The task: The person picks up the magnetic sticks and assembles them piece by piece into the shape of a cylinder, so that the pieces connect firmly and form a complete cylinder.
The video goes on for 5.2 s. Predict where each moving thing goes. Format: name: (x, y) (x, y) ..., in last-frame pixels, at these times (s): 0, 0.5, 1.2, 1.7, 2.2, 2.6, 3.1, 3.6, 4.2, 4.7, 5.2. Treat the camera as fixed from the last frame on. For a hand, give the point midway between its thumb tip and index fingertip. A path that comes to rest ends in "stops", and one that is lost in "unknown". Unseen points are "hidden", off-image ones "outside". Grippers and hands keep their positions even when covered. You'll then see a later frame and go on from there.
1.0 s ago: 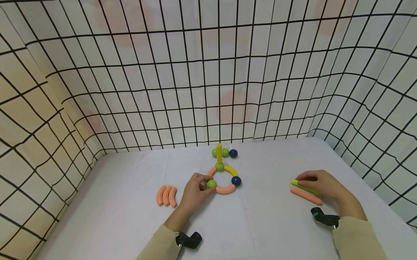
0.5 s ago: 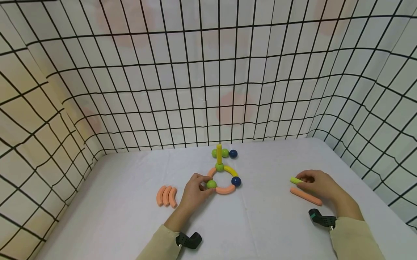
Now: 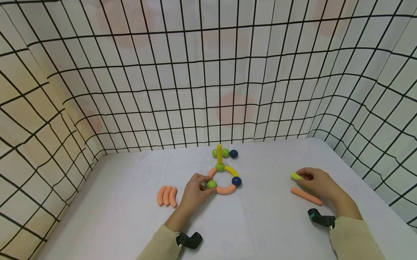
lime green straight magnetic stick: (302, 181) (296, 172) (277, 166) (264, 166) (247, 166) (234, 168) (221, 169) (213, 171) stops
right hand: (298, 178) (295, 167) (278, 164) (264, 163) (248, 166) (235, 169) (223, 170) (215, 172) stops

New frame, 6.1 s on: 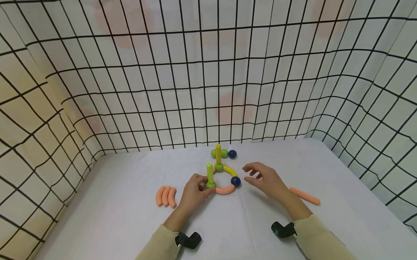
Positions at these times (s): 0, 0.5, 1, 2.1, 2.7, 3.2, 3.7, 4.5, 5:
orange straight magnetic stick: (305, 196) (305, 196) (305, 196) (303, 194) (302, 193) (298, 190) (293, 187) (275, 176) (262, 173)
right hand: (247, 173) (271, 172) (288, 177) (292, 190) (291, 189) (288, 185) (285, 181) (269, 172) (257, 168)

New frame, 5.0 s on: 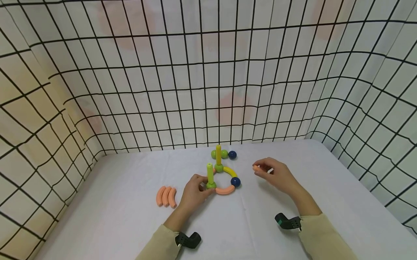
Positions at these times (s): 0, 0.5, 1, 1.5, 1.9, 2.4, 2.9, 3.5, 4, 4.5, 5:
lime green straight magnetic stick: (210, 174) (210, 174) (210, 174) (210, 174) (210, 174) (210, 174) (210, 174) (210, 174) (210, 174) (213, 175) (220, 179)
orange straight magnetic stick: (262, 173) (252, 169) (241, 167) (237, 169) (236, 170) (236, 169) (236, 169) (236, 170) (236, 170) (238, 170) (246, 173)
magnetic ring assembly with yellow post: (223, 180) (223, 180) (222, 179) (223, 180) (223, 180) (223, 180) (223, 180) (223, 180) (223, 181) (225, 181) (231, 184)
left hand: (216, 184) (216, 184) (216, 184) (217, 185) (216, 184) (216, 184) (216, 184) (216, 185) (217, 185) (211, 184) (211, 176)
right hand: (256, 169) (246, 163) (237, 159) (237, 161) (236, 161) (237, 161) (238, 162) (239, 172) (238, 179) (239, 181) (246, 183)

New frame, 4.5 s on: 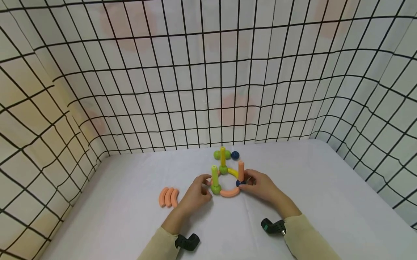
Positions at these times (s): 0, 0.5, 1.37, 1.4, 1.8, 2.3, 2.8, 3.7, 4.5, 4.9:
lime green straight magnetic stick: (215, 176) (222, 179) stops
orange straight magnetic stick: (241, 171) (249, 173) stops
green magnetic ball: (218, 155) (218, 155) (218, 155) (218, 155) (218, 155) (218, 154) (216, 157) (216, 146) (230, 144) (230, 146)
left hand: (214, 185) (214, 177) (219, 154) (219, 153) (221, 151) (223, 155) (222, 156) (221, 144) (234, 143) (234, 144)
right hand: (242, 182) (249, 184) stops

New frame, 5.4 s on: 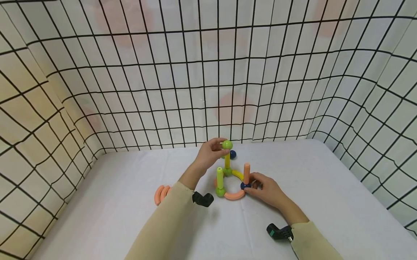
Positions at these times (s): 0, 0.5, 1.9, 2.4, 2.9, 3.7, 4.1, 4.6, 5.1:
green magnetic ball: (224, 154) (224, 154) (224, 154) (224, 154) (223, 154) (223, 157) (221, 159) (218, 158) (212, 157)
left hand: (231, 145) (229, 147) (225, 153) (225, 154) (226, 155) (227, 157) (225, 159) (222, 156) (215, 155)

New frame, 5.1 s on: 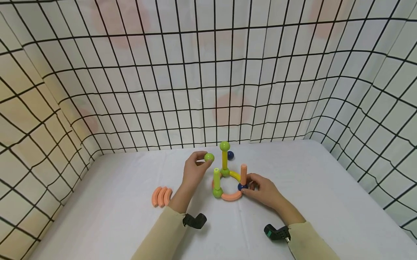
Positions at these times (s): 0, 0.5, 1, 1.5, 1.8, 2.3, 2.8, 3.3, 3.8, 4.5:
green magnetic ball: (209, 157) (207, 156) (209, 159) (213, 162) (214, 163) (215, 165) stops
left hand: (213, 156) (210, 155) (213, 158) (216, 160) (217, 162) (219, 164) (220, 165) stops

